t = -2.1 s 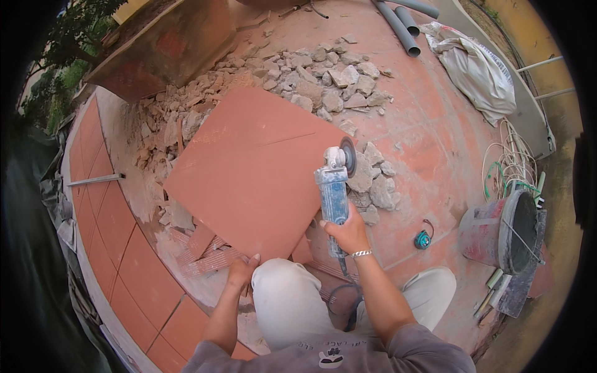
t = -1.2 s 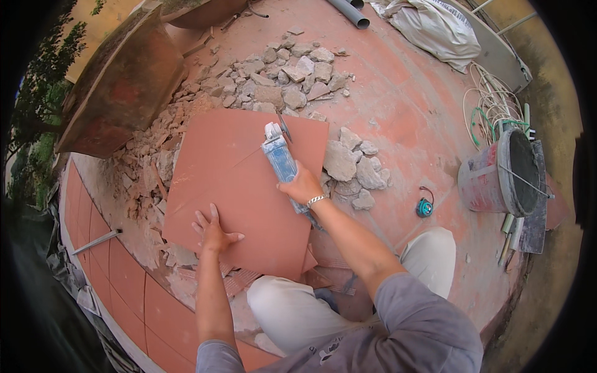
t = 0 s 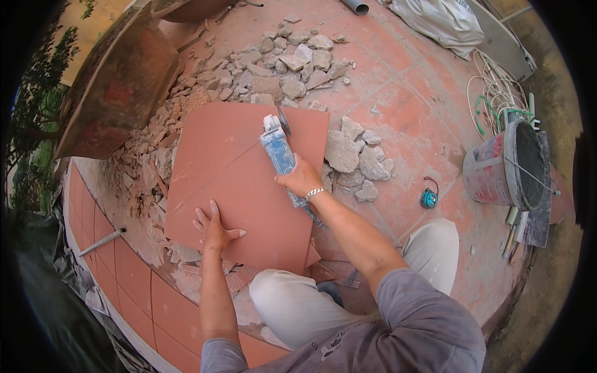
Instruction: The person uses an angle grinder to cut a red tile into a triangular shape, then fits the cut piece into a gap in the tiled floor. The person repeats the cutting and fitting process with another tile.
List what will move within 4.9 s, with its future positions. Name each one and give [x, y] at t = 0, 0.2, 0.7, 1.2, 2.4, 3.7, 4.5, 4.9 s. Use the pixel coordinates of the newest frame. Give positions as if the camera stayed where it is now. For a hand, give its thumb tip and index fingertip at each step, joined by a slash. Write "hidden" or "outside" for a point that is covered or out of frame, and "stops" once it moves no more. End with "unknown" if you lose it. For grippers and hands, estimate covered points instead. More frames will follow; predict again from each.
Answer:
blue angle grinder: [279, 152] [279, 152] [280, 154] [284, 161] [297, 186] [306, 206] [311, 215] [311, 218]
right hand: [279, 179]/[299, 153] [279, 179]/[298, 154] [279, 181]/[297, 158] [284, 189]/[300, 168] [297, 215]/[313, 188] [306, 235]/[322, 207] [310, 245]/[328, 216] [310, 248]/[329, 219]

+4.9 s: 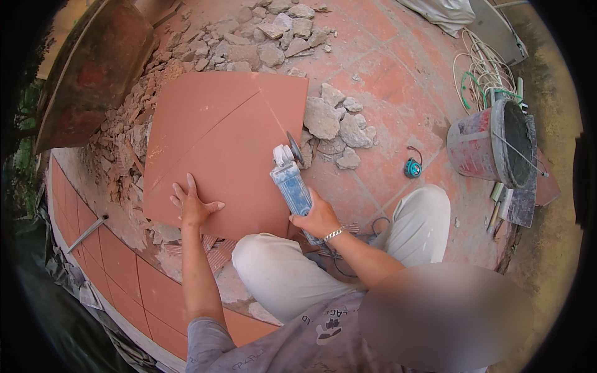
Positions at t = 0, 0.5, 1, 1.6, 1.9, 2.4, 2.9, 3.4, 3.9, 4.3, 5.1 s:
blue angle grinder: [292, 186] [288, 174] [263, 129] [259, 122] [259, 122] [261, 123] [262, 124] [262, 125] [267, 133] [268, 137] [268, 138]
right hand: [292, 218]/[310, 187] [288, 206]/[302, 179] [264, 160]/[284, 132] [259, 150]/[274, 132] [259, 151]/[274, 135] [261, 152]/[274, 136] [261, 151]/[275, 137] [262, 153]/[276, 139] [267, 162]/[279, 146] [269, 166]/[281, 148] [270, 167]/[282, 150]

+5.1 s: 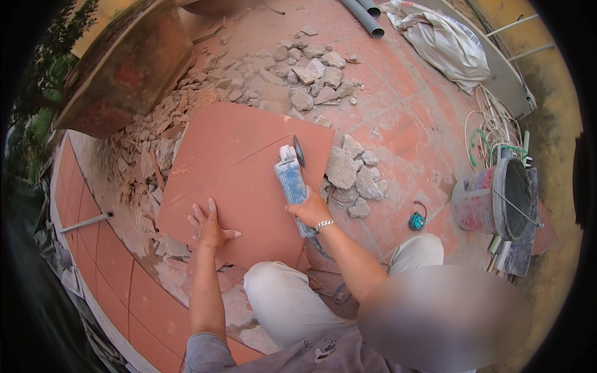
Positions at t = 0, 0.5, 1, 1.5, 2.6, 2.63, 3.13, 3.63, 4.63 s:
blue angle grinder: [291, 180] [293, 184] [294, 188] [297, 194] [300, 209] [300, 206] [301, 209] [302, 214] [305, 220]
right hand: [289, 207]/[302, 193] [291, 212]/[304, 196] [292, 214]/[305, 199] [295, 220]/[306, 205] [299, 234]/[313, 216] [299, 234]/[313, 215] [299, 237]/[314, 217] [300, 241]/[314, 223] [302, 248]/[317, 229]

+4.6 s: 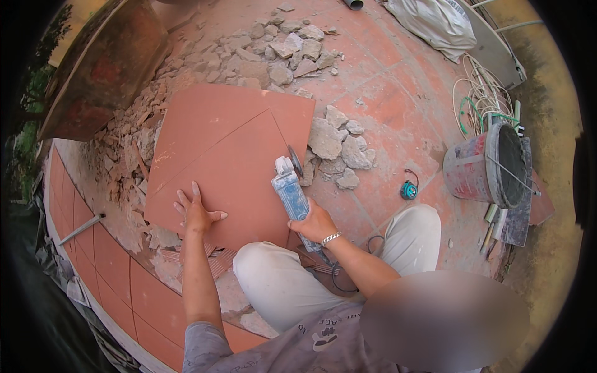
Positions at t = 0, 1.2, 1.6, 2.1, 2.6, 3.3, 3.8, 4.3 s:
blue angle grinder: [291, 195] [316, 183] [325, 180] [329, 187] [312, 155] [382, 146] [396, 158] [395, 160]
large red tile: hidden [231, 172] [233, 173] [236, 180] [234, 179] [234, 179] [234, 188] [233, 191]
right hand: [291, 224]/[305, 203] [313, 215]/[322, 198] [324, 208]/[330, 190] [328, 214]/[333, 200] [310, 176]/[306, 165] [365, 164]/[380, 155] [377, 177]/[405, 170] [384, 177]/[407, 176]

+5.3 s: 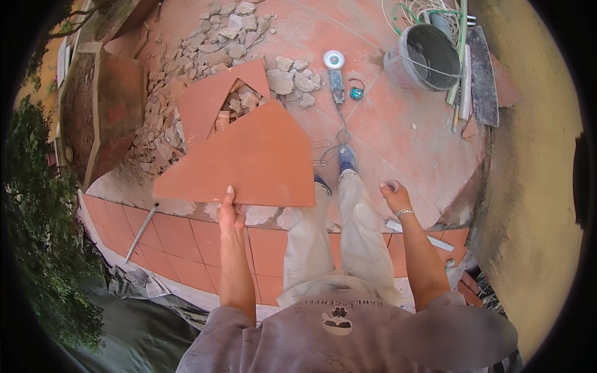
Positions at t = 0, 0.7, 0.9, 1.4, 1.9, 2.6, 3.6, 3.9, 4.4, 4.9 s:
large red tile: [252, 163] [351, 180] [379, 187] [460, 207] [467, 206] [449, 199] [450, 196] stops
left hand: [231, 187]/[230, 182] [342, 197]/[337, 187] [390, 207]/[382, 196] [490, 223]/[487, 218] [496, 212]/[493, 210] [460, 194]/[454, 192] [459, 187]/[455, 188] [458, 186]/[455, 186] [462, 185]/[458, 185] [468, 188]/[463, 185]
right hand: [380, 184]/[385, 183] [394, 233]/[386, 226] [419, 241]/[412, 234] [464, 263]/[459, 255] [463, 252]/[458, 245] [449, 231]/[442, 227] [449, 229]/[443, 226] [450, 228]/[442, 226] [451, 225]/[444, 222] [450, 221]/[444, 221]

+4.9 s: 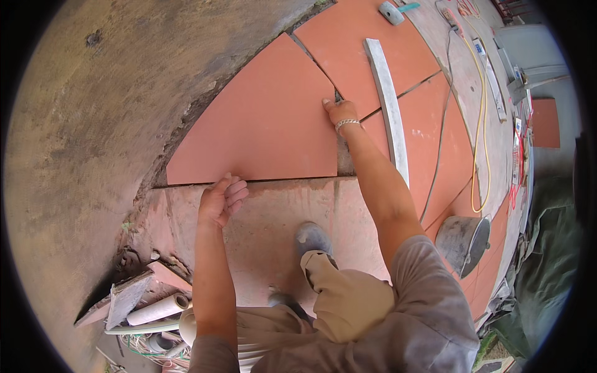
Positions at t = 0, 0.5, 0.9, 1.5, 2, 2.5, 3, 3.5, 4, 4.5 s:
left hand: [229, 174]/[236, 180] [177, 176]/[159, 169] [176, 178]/[166, 172] [174, 178]/[166, 172] [171, 175]/[168, 173] [168, 169]/[168, 173] stops
right hand: [322, 101]/[333, 110] [323, 114]/[338, 119] [325, 146]/[334, 149] [324, 145]/[331, 145] [330, 141]/[333, 144] stops

